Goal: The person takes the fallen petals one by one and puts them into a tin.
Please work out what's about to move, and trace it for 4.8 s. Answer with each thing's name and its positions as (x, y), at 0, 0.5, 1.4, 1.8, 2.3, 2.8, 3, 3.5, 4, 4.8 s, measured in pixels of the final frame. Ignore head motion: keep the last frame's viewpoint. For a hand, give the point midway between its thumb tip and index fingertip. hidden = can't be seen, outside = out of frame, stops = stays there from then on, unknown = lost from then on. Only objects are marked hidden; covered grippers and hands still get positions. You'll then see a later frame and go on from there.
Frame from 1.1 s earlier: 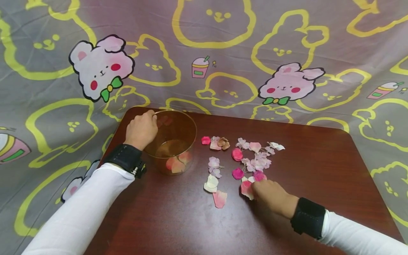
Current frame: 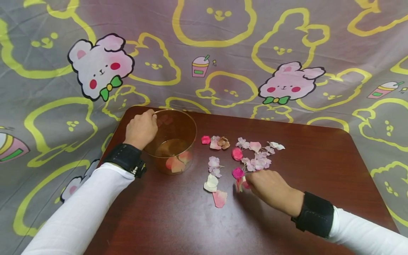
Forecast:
coral pink petal with cream tip: (241, 185) (241, 181) (225, 170) (216, 164) (209, 157) (201, 151) (196, 149) (186, 143) (183, 137) (159, 161)
right hand: (239, 185) (239, 180) (221, 171) (211, 164) (203, 156) (195, 150) (193, 145) (187, 138) (181, 136) (179, 140)

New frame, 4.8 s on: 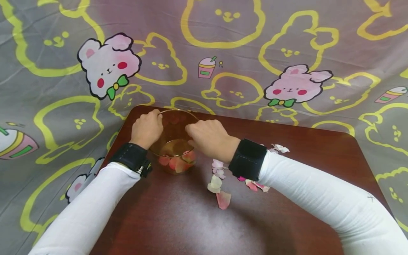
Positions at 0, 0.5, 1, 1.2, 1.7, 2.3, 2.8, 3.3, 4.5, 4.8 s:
light pink petal: (223, 200) (223, 200) (223, 200) (223, 200) (223, 200) (223, 200) (223, 201) (225, 200) (226, 187) (225, 180)
right hand: (184, 140) (195, 145) (207, 156) (212, 163) (218, 175) (218, 192) (218, 194) (219, 194) (223, 181) (220, 176)

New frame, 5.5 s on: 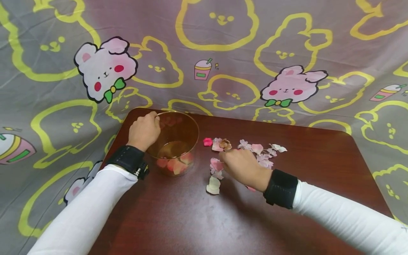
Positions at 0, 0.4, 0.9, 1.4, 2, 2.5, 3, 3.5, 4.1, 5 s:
light pink petal: (217, 166) (212, 158) (206, 149) (196, 142) (187, 139) (179, 152) stops
right hand: (213, 163) (209, 156) (202, 151) (195, 142) (189, 137) (183, 140) (188, 141) (200, 149) (213, 157) (230, 167)

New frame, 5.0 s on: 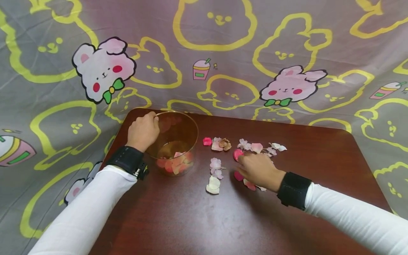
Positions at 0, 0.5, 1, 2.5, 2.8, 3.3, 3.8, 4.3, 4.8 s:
magenta petal: hidden (258, 181) (258, 181) (259, 182) (260, 181) (257, 174) (245, 169) (234, 167) (216, 164)
right hand: (230, 168) (240, 167) (247, 169) (250, 184) (250, 183) (247, 174) (237, 168) (226, 164) (210, 160)

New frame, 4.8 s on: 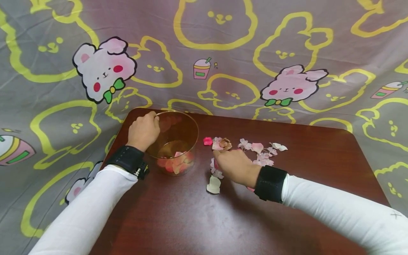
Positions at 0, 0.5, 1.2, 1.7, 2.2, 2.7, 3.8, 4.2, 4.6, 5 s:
magenta petal: (217, 164) (208, 158) (194, 147) (186, 142) (170, 153) stops
right hand: (211, 160) (202, 154) (191, 144) (183, 139) (183, 139) (191, 142) (216, 158) (225, 164) (234, 170) (242, 173)

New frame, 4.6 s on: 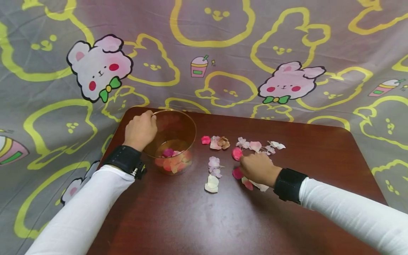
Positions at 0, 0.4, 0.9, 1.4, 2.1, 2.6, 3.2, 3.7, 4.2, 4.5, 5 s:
pale blush petal: hidden hidden (260, 184) (261, 183) (259, 174) (252, 168) (240, 163) (228, 160) (219, 157) (214, 155) (202, 148)
right hand: (232, 169) (240, 172) (249, 179) (250, 180) (248, 170) (243, 165) (229, 162) (216, 158) (208, 154) (203, 152) (193, 145)

